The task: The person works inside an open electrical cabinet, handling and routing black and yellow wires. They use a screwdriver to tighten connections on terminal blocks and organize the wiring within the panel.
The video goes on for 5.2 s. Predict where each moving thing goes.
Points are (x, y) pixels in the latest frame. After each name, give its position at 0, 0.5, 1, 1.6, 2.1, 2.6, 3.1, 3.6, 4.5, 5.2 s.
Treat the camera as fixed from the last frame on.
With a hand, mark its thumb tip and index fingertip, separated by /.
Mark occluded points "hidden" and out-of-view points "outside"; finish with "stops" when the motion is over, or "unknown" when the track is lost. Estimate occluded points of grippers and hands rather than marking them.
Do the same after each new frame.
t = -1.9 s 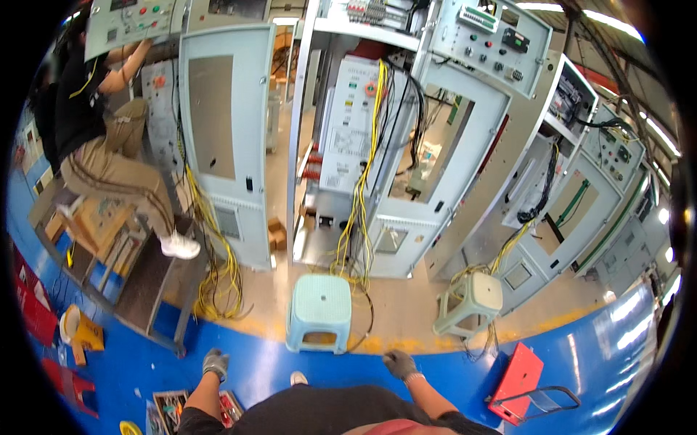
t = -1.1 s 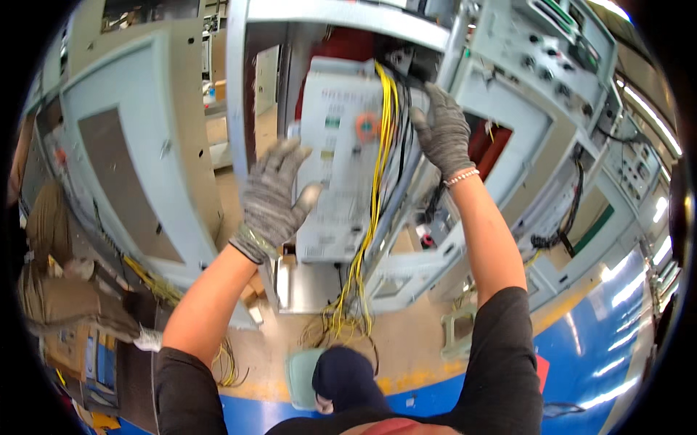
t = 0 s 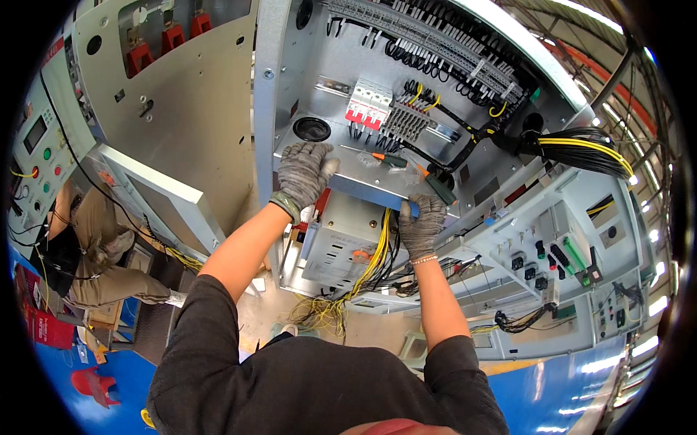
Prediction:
left hand: (333, 163)/(327, 147) (382, 50)/(370, 37) (381, 42)/(370, 38) (378, 51)/(367, 42) (382, 46)/(368, 41) (377, 48)/(369, 41) (365, 59)/(354, 49) (331, 150)/(332, 135) (329, 147)/(333, 131) (427, 124)/(437, 105)
right hand: (405, 204)/(411, 199) (402, 208)/(412, 198) (400, 209)/(410, 198) (399, 211)/(411, 200) (400, 212)/(411, 200) (398, 212)/(410, 201) (398, 212)/(411, 199) (399, 213)/(413, 200) (325, 286)/(296, 259) (479, 138)/(486, 142)

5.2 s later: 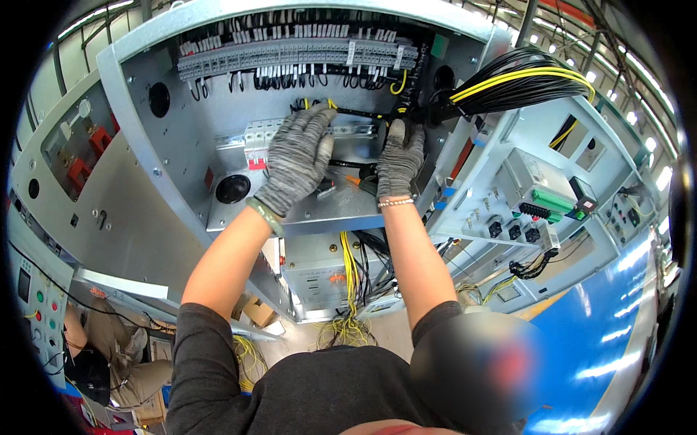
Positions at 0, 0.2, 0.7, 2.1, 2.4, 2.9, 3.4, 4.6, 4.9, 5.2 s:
thick black and yellow wire bundle: (512, 79) (512, 79) (512, 79) (518, 52) (526, 103) (494, 115) (491, 103) (538, 88) (534, 73) (522, 78)
left hand: (327, 137)/(330, 111) (365, 128)/(369, 100) (387, 123)/(385, 96) (496, 90)/(478, 53) (480, 130)/(467, 94) (449, 131)/(434, 105) (404, 95)/(416, 115) (401, 127)/(386, 119) (394, 126)/(381, 117) (385, 157)/(373, 142)
right hand: (397, 120)/(411, 118) (406, 113)/(404, 116) (397, 105)/(392, 106) (549, 77)/(548, 48) (553, 91)/(552, 57) (528, 117)/(526, 90) (528, 105)/(518, 71) (446, 114)/(445, 99) (443, 104)/(444, 98) (434, 102)/(437, 99)

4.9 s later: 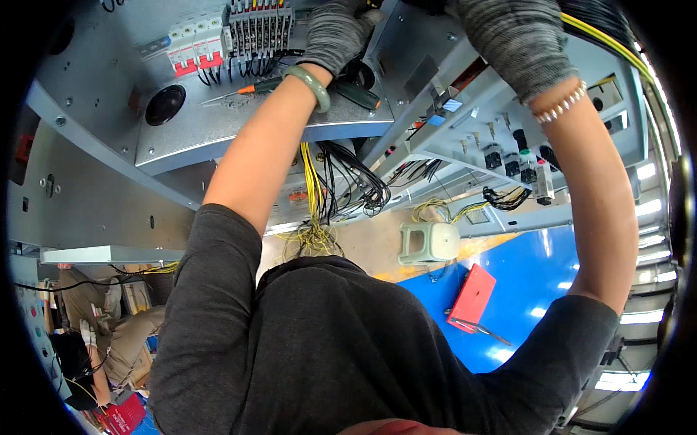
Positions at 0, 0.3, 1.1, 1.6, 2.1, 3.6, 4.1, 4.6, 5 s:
thick black and yellow wire bundle: (583, 15) (567, 12) outside stops
left hand: (382, 17)/(365, 6) (365, 53)/(350, 35) (209, 97)/(204, 81) (220, 70)/(206, 67) (220, 71)/(205, 68) (225, 73)/(207, 67) (224, 73)/(203, 67) (211, 75)/(200, 72) (232, 63)/(218, 62)
right hand: outside outside (349, 73)/(350, 46) (345, 85)/(342, 66) (322, 61)/(328, 47) (345, 48)/(348, 34) (334, 61)/(355, 32) (329, 69)/(354, 31) (336, 50)/(346, 26)

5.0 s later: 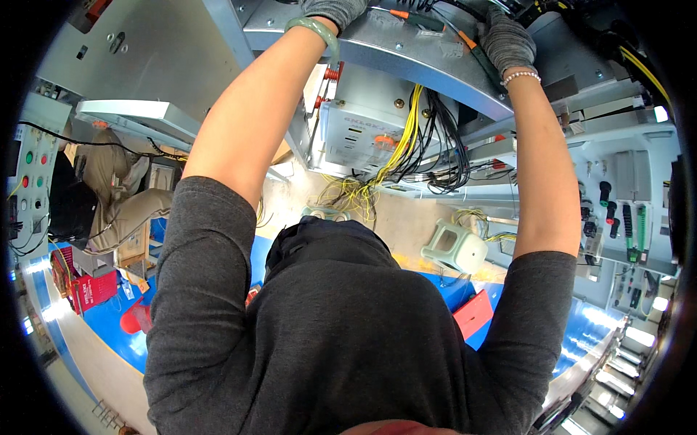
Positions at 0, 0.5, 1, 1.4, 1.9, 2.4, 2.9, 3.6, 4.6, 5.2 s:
left hand: outside outside outside outside outside outside outside outside (379, 23)/(371, 8) (400, 7)/(395, 6)
right hand: (477, 26)/(494, 11) (482, 25)/(498, 17) (483, 25)/(499, 17) (480, 23)/(491, 11) (473, 26)/(494, 14) (471, 29)/(495, 15) (477, 28)/(497, 17) (478, 25)/(493, 18) (474, 54)/(469, 38) (448, 6)/(467, 11)

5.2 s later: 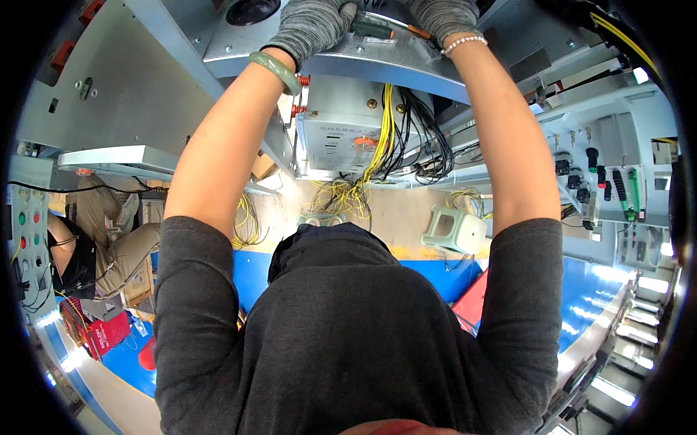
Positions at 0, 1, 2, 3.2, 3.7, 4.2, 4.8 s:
left hand: (355, 7)/(350, 7) (362, 1)/(342, 7) outside/(335, 0) outside outside/(336, 1) outside outside
right hand: outside outside (381, 3)/outside outside (371, 1)/outside outside outside

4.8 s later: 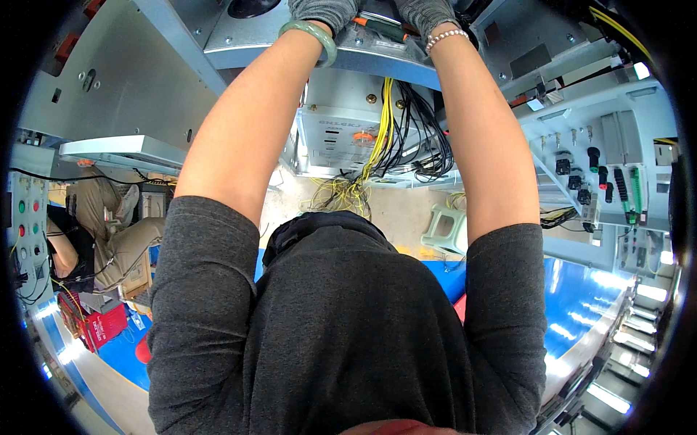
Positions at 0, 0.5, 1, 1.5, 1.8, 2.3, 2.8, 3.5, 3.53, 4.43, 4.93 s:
left hand: outside outside outside outside outside outside outside outside outside outside (387, 5)/outside
right hand: outside outside outside outside outside outside (385, 1)/(390, 4) outside stops

